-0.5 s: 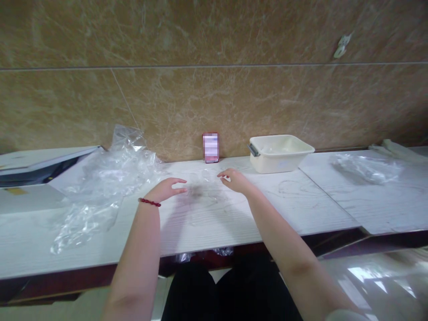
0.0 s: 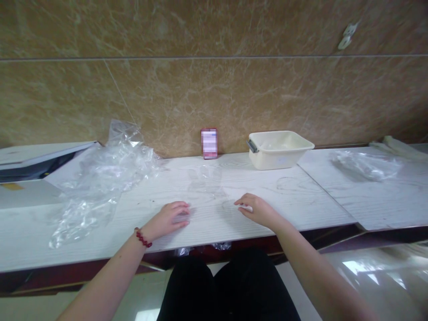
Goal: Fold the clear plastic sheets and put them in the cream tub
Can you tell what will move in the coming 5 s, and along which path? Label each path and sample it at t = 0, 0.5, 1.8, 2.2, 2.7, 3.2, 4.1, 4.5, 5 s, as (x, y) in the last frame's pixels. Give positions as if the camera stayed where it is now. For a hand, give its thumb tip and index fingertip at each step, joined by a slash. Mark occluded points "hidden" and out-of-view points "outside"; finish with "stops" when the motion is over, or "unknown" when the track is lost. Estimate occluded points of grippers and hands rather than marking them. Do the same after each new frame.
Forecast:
clear plastic sheet: (204, 207) (203, 209) (203, 191) (204, 185) (205, 183) (204, 181) (204, 181) (204, 181) (199, 181)
left hand: (188, 222)/(190, 216) (187, 215)/(187, 216) (190, 178)/(188, 181) (190, 179)/(189, 181) (192, 178)/(190, 180) (189, 178)/(189, 177) (204, 185)/(207, 177) (203, 184)/(205, 176) (189, 175)/(183, 169)
right hand: (241, 208)/(235, 206) (229, 225)/(223, 202) (214, 179)/(216, 179) (216, 179)/(217, 179) (218, 178)/(219, 174) (218, 177)/(220, 173) (207, 176)/(206, 171) (206, 181)/(205, 174) (204, 181)/(209, 171)

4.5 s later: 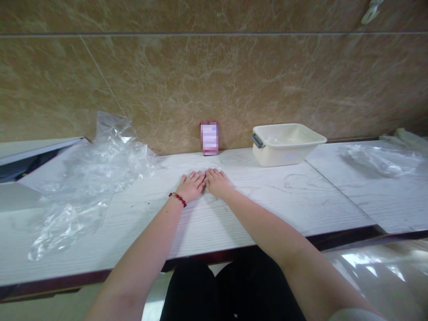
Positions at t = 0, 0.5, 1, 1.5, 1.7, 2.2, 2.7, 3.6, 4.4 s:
clear plastic sheet: (204, 180) (199, 180) (204, 180) (203, 178) (204, 179) (204, 178) (205, 178) (208, 180) (213, 184)
left hand: (204, 184)/(205, 175) (187, 173)/(181, 167) (196, 178)/(191, 170) (218, 197)/(216, 182) (217, 197)/(215, 183) (216, 195)/(215, 182) (206, 185)/(211, 178) (199, 182)/(203, 173) (199, 178)/(201, 178)
right hand: (206, 180)/(206, 172) (205, 180)/(210, 169) (212, 175)/(217, 165) (223, 188)/(222, 187) (222, 193)/(221, 191) (220, 188)/(221, 188) (215, 175)/(215, 171) (218, 175)/(214, 171) (220, 172)/(222, 173)

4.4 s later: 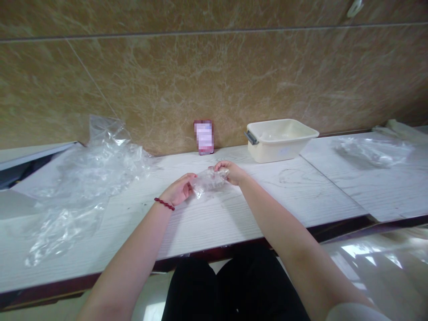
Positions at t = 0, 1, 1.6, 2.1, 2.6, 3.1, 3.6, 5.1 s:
clear plastic sheet: (208, 182) (202, 175) (203, 175) (203, 173) (205, 176) (205, 177) (206, 179) (207, 173)
left hand: (194, 177)/(196, 176) (194, 178)/(192, 173) (195, 181)/(192, 174) (195, 182)/(193, 169) (196, 184)/(195, 169) (199, 185)/(197, 168) (182, 172)/(191, 164) (201, 180)/(204, 171)
right hand: (214, 170)/(216, 170) (211, 176)/(212, 173) (212, 176)/(212, 176) (215, 171)/(213, 156) (219, 158)/(216, 160) (213, 164)/(214, 169) (214, 162)/(215, 167) (213, 168)/(217, 167)

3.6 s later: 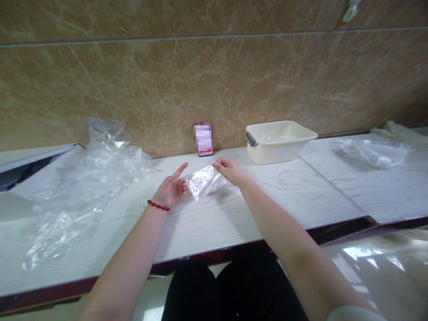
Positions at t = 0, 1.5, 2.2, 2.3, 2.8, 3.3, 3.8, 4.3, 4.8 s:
clear plastic sheet: (205, 181) (206, 175) (242, 151) (244, 149) (264, 136) stops
left hand: (181, 174)/(190, 166) (200, 182)/(204, 173) (199, 181)/(206, 175) (199, 181)/(205, 175) (198, 180)/(205, 175) (199, 180)/(205, 176) (198, 180)/(205, 176) (199, 181)/(205, 177) (172, 173)/(172, 171)

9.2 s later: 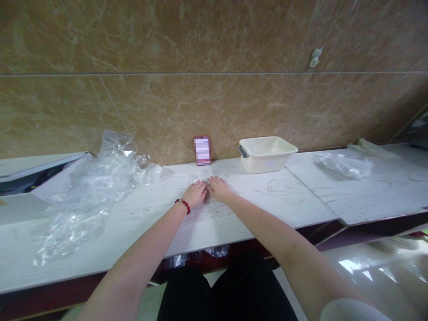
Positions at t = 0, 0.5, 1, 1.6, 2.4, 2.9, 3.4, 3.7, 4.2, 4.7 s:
left hand: (206, 191)/(207, 185) (203, 187)/(204, 179) (199, 183)/(196, 174) (205, 216)/(202, 195) (181, 185)/(176, 179) (179, 190)/(178, 191) (181, 185)/(180, 186) (190, 184)/(188, 185) (187, 188)/(187, 190) (191, 195)/(193, 191)
right hand: (210, 188)/(208, 180) (207, 191)/(208, 181) (207, 191)/(208, 181) (208, 187)/(211, 177) (199, 181)/(202, 173) (201, 180)/(202, 172) (200, 184)/(196, 182) (195, 190)/(190, 179) (202, 190)/(198, 192) (204, 191)/(200, 193)

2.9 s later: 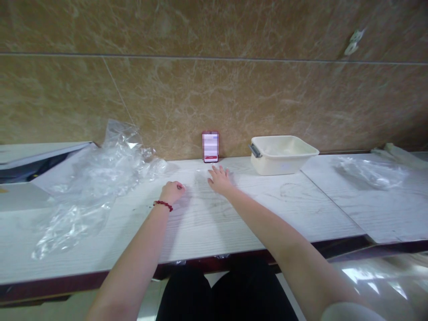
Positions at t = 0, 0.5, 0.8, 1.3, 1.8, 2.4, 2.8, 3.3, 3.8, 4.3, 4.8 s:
clear plastic sheet: (204, 210) (206, 205) (207, 205) (208, 207) (209, 208) (211, 209) stops
left hand: (184, 188)/(182, 188) (186, 183)/(185, 184) (196, 183)/(194, 184) (193, 187)/(193, 189) (197, 195)/(198, 190) (199, 201)/(200, 191) unknown
right hand: (208, 179)/(209, 170) (206, 183)/(203, 181) (201, 189)/(196, 178) (208, 190)/(204, 192) (211, 191)/(206, 193) (214, 191)/(209, 193) (217, 188)/(213, 187) (212, 197)/(210, 190) (218, 192)/(216, 187) (238, 176)/(243, 173) (239, 175)/(243, 172)

